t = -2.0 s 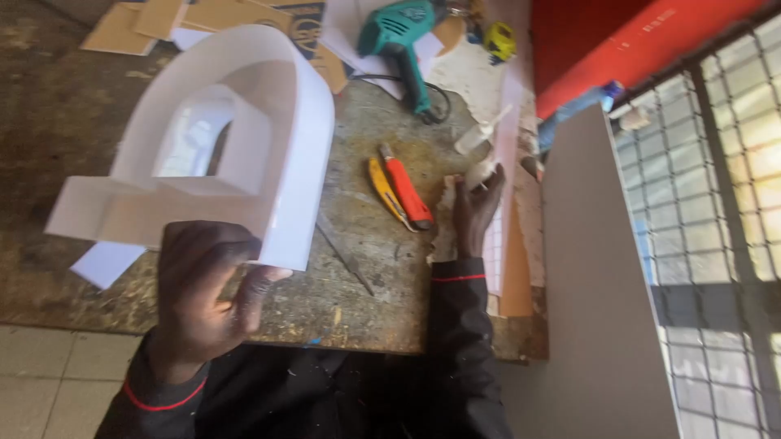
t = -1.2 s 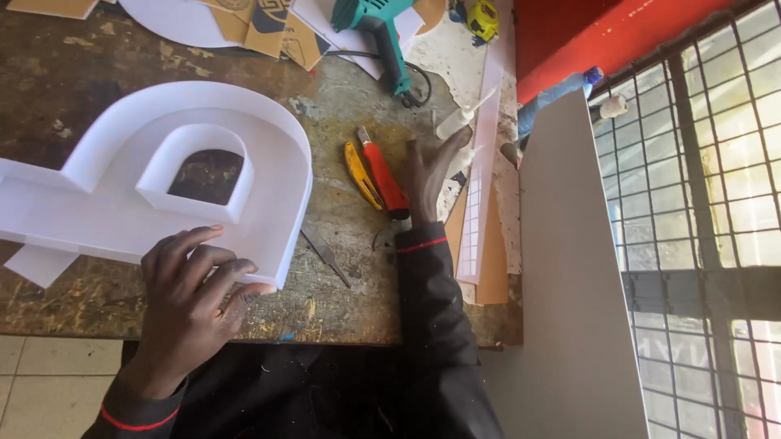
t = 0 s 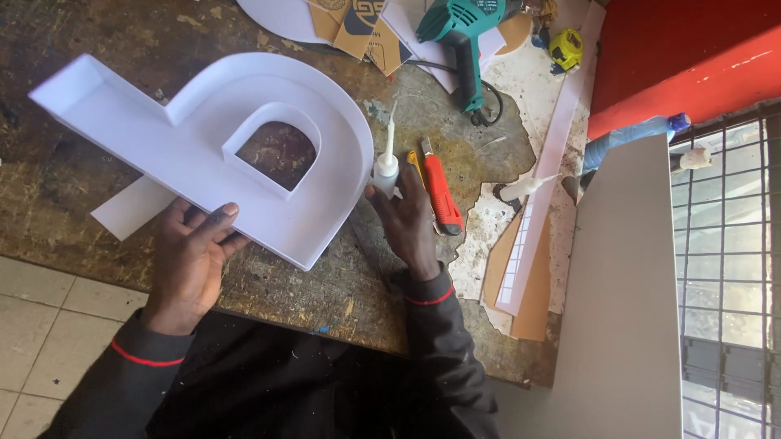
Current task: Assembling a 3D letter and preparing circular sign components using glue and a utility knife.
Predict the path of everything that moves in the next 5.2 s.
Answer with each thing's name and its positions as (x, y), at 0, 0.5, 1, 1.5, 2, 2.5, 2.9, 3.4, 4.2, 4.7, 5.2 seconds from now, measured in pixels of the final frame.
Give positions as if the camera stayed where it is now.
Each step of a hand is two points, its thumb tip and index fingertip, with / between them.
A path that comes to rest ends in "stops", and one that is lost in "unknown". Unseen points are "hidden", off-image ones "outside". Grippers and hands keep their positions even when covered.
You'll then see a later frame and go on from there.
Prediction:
white 3D letter P: (220, 159) (163, 110) (146, 120) (167, 126) (173, 130) (176, 133) (152, 120) (175, 121) (155, 176) (201, 212) (170, 81)
glue bottle with long nozzle: (386, 173) (416, 226) (399, 220) (400, 223) (396, 225) (394, 221) (396, 223) (397, 218) (377, 232) (381, 234) (390, 238)
left hand: (235, 206)/(215, 190) (197, 211)/(115, 133) (186, 228)/(90, 143) (198, 232)/(128, 160) (206, 235)/(151, 181) (206, 240)/(160, 199) (187, 227)/(108, 161) (167, 208)/(174, 212) (221, 222)/(196, 216) (210, 209)/(204, 204) (166, 160)/(83, 83)
right hand: (368, 188)/(382, 166) (415, 237)/(421, 213) (420, 226)/(405, 205) (426, 229)/(408, 211) (419, 227)/(404, 212) (420, 226)/(404, 209) (410, 229)/(405, 210) (390, 230)/(402, 207) (362, 246)/(374, 217) (364, 245)/(375, 217) (378, 252)/(391, 218)

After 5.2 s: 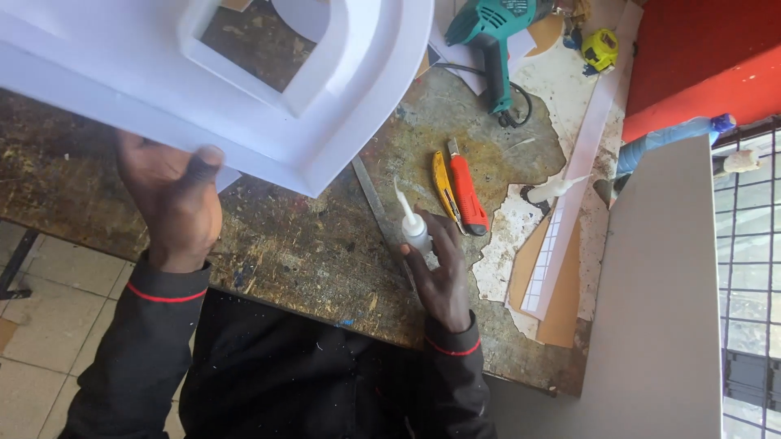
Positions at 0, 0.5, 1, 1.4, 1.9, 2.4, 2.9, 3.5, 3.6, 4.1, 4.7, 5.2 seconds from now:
white 3D letter P: (220, 79) (230, 75) (255, 81) (257, 83) (263, 84) (268, 83) (285, 119) (255, 111) (266, 116) (285, 123) (286, 117) (302, 124)
glue bottle with long nozzle: (416, 232) (470, 231) (458, 213) (459, 214) (470, 219) (479, 203) (525, 171) stops
flat metal file: (379, 216) (379, 216) (379, 216) (379, 216) (379, 216) (379, 216) (379, 216) (392, 214) (400, 216) (438, 229) (430, 199) (495, 179)
left hand: (214, 150)/(148, 81) (168, 128)/(192, 89) (187, 131)/(219, 111) (195, 131)/(224, 111) (198, 129)/(229, 112) (197, 123)/(229, 101) (272, 139)/(279, 132) (255, 178)/(261, 166) (258, 198)/(261, 199) (348, 208)/(361, 203) (354, 192)/(372, 185) (401, 170)/(410, 164)
right hand: (403, 246)/(417, 213) (454, 240)/(479, 215) (449, 218)/(469, 195) (456, 216)/(470, 199) (461, 222)/(478, 203) (461, 211)/(477, 195) (504, 179)/(528, 180) (390, 250)/(399, 242) (407, 245)/(411, 250) (441, 272)/(445, 237) (382, 254)/(399, 215) (399, 229)/(423, 191)

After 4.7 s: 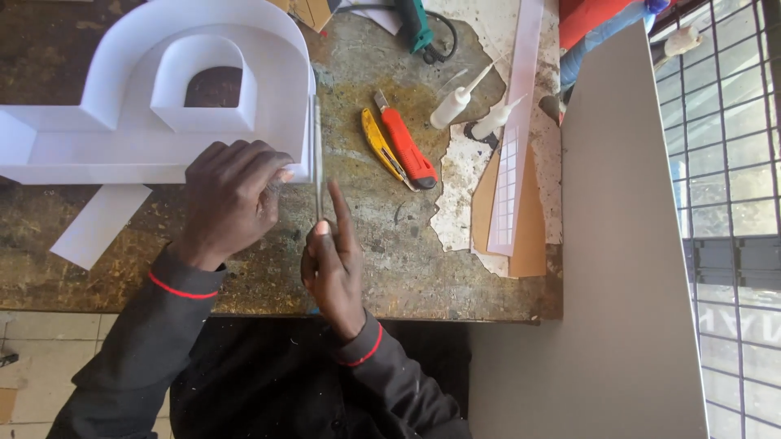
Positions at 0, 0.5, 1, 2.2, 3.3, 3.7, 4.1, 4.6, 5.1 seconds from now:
white 3D letter P: (165, 110) (182, 113) (170, 102) (178, 110) (158, 89) (146, 107) (157, 114) (155, 121) (152, 105)
flat metal file: (318, 165) (342, 128) (336, 124) (326, 160) (319, 119) (308, 115) (342, 62) (356, 56) (352, 49)
left hand: (274, 174)/(292, 163) (313, 138)/(322, 130) (283, 135)/(302, 130) (301, 162)/(304, 159) (283, 162)/(295, 156) (273, 110)/(283, 101) (286, 96)/(292, 79) (270, 98)/(288, 76) (281, 92)/(297, 74)
right hand: (323, 233)/(331, 187) (321, 204)/(340, 156) (319, 197)/(327, 151) (319, 222)/(320, 180) (301, 228)/(307, 182) (282, 193)/(305, 145) (311, 146)/(334, 100) (296, 138)/(333, 93) (326, 140)/(337, 90)

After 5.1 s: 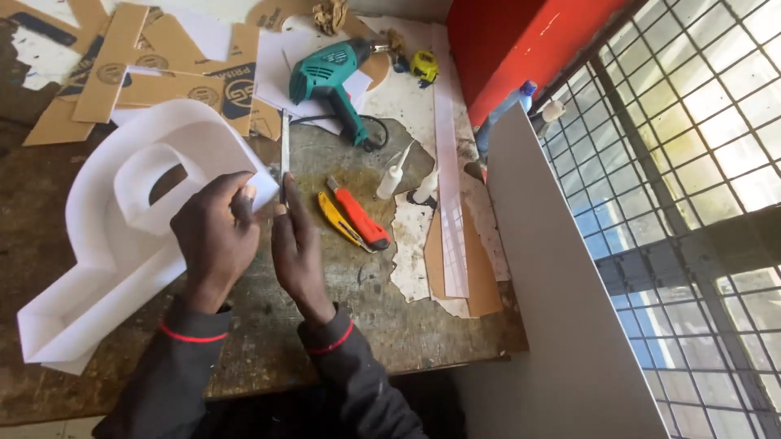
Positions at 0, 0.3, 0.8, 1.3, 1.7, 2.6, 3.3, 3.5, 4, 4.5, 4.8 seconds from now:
white 3D letter P: (134, 219) (140, 227) (146, 215) (142, 213) (147, 237) (132, 221) (128, 223) (113, 225) (106, 238) (96, 252) (96, 253)
flat metal file: (286, 159) (288, 169) (290, 155) (267, 164) (282, 191) (263, 214) (255, 209) (274, 230) (293, 239) (272, 247) (272, 247)
left hand: (242, 194)/(254, 179) (251, 203)/(264, 188) (266, 205)/(277, 190) (269, 209)/(272, 196) (264, 230)/(279, 211) (227, 248)/(255, 226) (212, 252)/(237, 244) (189, 254)/(204, 247) (114, 283)/(138, 284) (104, 290)/(136, 293) (107, 293)/(135, 299)
right hand: (279, 223)/(285, 186) (289, 231)/(291, 199) (280, 223)/(293, 187) (269, 236)/(281, 194) (286, 243)/(294, 206) (269, 268)/(274, 231) (252, 289)/(259, 252) (280, 278)/(286, 246) (307, 287)/(304, 263) (210, 313)/(229, 250) (167, 331)/(164, 275)

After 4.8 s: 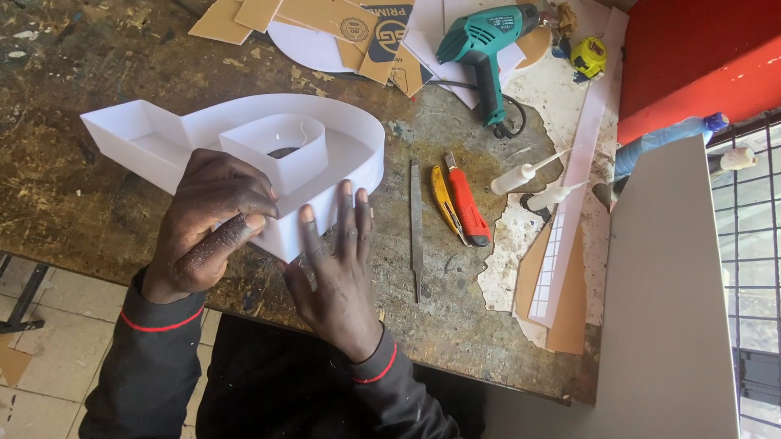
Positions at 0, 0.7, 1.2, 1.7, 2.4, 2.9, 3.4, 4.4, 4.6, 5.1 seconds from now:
white 3D letter P: (244, 165) (240, 164) (246, 156) (240, 156) (261, 169) stops
yellow utility knife: (447, 204) (447, 204) (447, 204) (447, 204) (415, 224) (392, 234) (374, 252) (344, 253) (327, 250) (292, 227)
left hand: (258, 214)/(272, 225) (251, 207)/(269, 215) (282, 246)/(254, 140) (329, 302)/(356, 278) (386, 265)/(400, 216) (390, 248)/(407, 248) (385, 255)/(375, 263) (348, 245)/(354, 267) (323, 226)/(341, 254) (265, 194)/(287, 205)
right hand: (281, 260)/(305, 213) (314, 292)/(316, 294) (335, 194)/(327, 156) (353, 196)/(337, 164) (445, 223)/(435, 193) (442, 224)/(446, 207) (418, 220)/(413, 234) (425, 244)/(416, 248) (394, 255)/(386, 262) (321, 267)/(323, 262)

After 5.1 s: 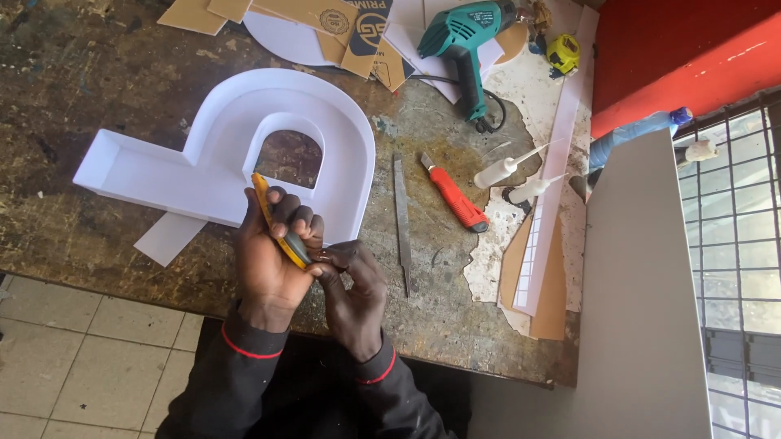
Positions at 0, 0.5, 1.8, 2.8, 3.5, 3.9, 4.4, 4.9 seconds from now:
yellow utility knife: (278, 223) (286, 228) (248, 233) (287, 257) (361, 214) (420, 153) hidden hidden
left hand: (249, 190)/(273, 201) (270, 195)/(281, 202) (242, 200)/(247, 212) (288, 221)/(297, 231) (328, 205)/(345, 181) (268, 211)/(293, 204) (218, 205)/(224, 194) (257, 234)/(253, 206)
right hand: (311, 263)/(313, 257) (334, 237)/(334, 235) (301, 284)/(294, 253) (324, 279)/(322, 272) (370, 250)/(365, 248) (416, 193)/(396, 179) (388, 191)/(376, 188) (353, 205)/(352, 180)

